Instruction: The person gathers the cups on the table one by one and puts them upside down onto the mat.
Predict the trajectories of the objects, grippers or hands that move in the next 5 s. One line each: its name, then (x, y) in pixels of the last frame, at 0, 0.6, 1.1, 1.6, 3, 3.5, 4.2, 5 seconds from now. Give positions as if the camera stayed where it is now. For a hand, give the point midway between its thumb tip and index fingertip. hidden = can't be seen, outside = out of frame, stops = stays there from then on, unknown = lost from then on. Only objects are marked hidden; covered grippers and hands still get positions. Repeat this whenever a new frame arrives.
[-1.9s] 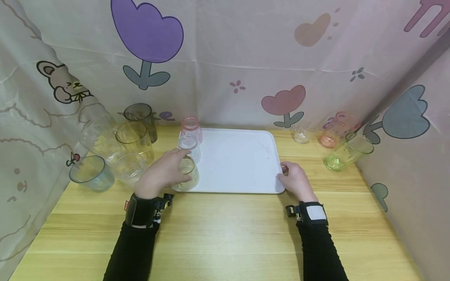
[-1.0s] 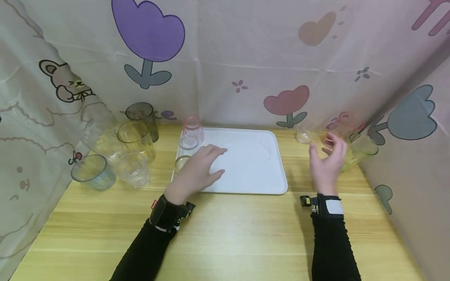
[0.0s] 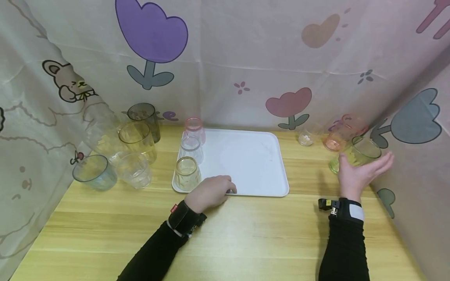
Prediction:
tall green glass: (356, 155) (355, 155) (356, 156) (355, 157) (318, 137) (282, 142) (253, 153) (250, 154)
left hand: (234, 197) (234, 196) (234, 196) (233, 196) (241, 162) (238, 156) (240, 159) (240, 160)
right hand: (376, 152) (366, 159) (365, 160) (363, 160) (326, 137) (291, 139) (261, 150) (259, 151)

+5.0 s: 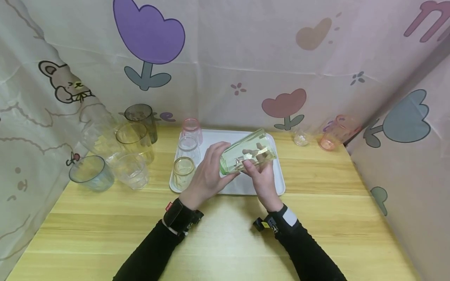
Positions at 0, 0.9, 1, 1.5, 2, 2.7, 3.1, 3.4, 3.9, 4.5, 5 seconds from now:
tall green glass: (247, 154) (242, 142) (240, 140) (232, 130) (228, 129) (220, 131) (218, 132) stops
left hand: (237, 160) (229, 146) (228, 143) (222, 127) (223, 121) (223, 122) (222, 123) (222, 124) (220, 122) (234, 113) (243, 136)
right hand: (256, 150) (274, 144) (276, 146) (281, 158) (287, 166) stops

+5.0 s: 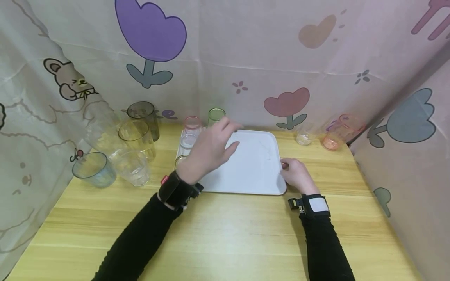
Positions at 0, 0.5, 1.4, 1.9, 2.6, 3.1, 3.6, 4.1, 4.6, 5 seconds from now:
small clear glass: (306, 134) (306, 134) (306, 134) (306, 134) (306, 132) (306, 133) (305, 134) (294, 131) (273, 138) (255, 146)
left hand: (243, 135) (240, 176) (231, 192) (232, 194) (231, 193) (231, 194) (231, 194) (231, 193) (237, 176) (237, 162)
right hand: (288, 167) (290, 153) (322, 132) (322, 131) (317, 130) (317, 131) (317, 132) (308, 132) (286, 139) (268, 147)

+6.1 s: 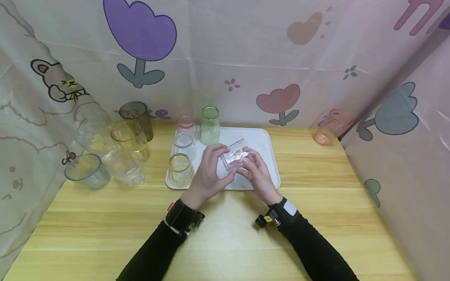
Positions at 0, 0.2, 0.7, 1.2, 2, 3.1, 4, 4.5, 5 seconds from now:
small clear glass: (234, 155) (234, 151) (225, 138) (217, 129) (209, 145) (208, 150) stops
left hand: (234, 161) (232, 157) (224, 138) (221, 129) (218, 141) (213, 146) (220, 142) (233, 151) (237, 174)
right hand: (248, 154) (253, 152) (278, 151) (282, 163) (281, 168) (281, 168) (284, 159) (300, 136) (337, 122)

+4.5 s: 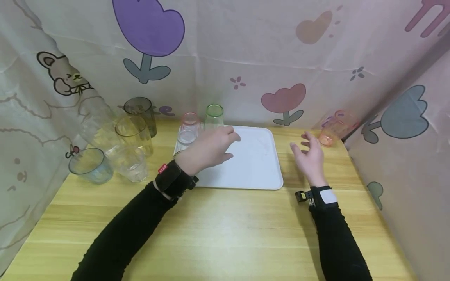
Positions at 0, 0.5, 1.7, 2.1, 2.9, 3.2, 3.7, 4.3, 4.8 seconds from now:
tall pink glass: (336, 128) (336, 128) (336, 128) (336, 128) (330, 132) (324, 128) (313, 126) (287, 132) (264, 143)
left hand: (238, 149) (241, 173) (231, 189) (230, 189) (229, 189) (229, 189) (231, 187) (240, 163) (245, 153)
right hand: (305, 137) (343, 123) (350, 128) (346, 127) (342, 129) (339, 127) (323, 127) (296, 131) (273, 139)

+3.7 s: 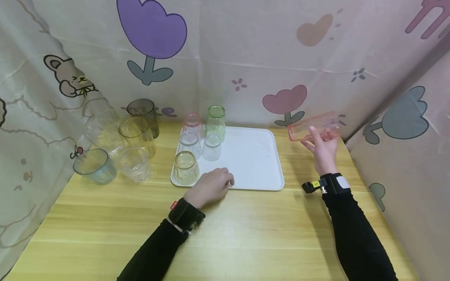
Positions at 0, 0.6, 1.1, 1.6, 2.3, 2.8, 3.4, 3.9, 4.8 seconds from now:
tall pink glass: (314, 127) (288, 133) (266, 143) (256, 149) (251, 146) (241, 142) (222, 147) (214, 157) (213, 163)
left hand: (233, 187) (242, 164) (247, 154) (246, 156) (242, 153) (234, 144) (223, 142) (222, 149) (222, 154)
right hand: (324, 128) (298, 132) (274, 140) (265, 146) (267, 147) (280, 153) (286, 169) stops

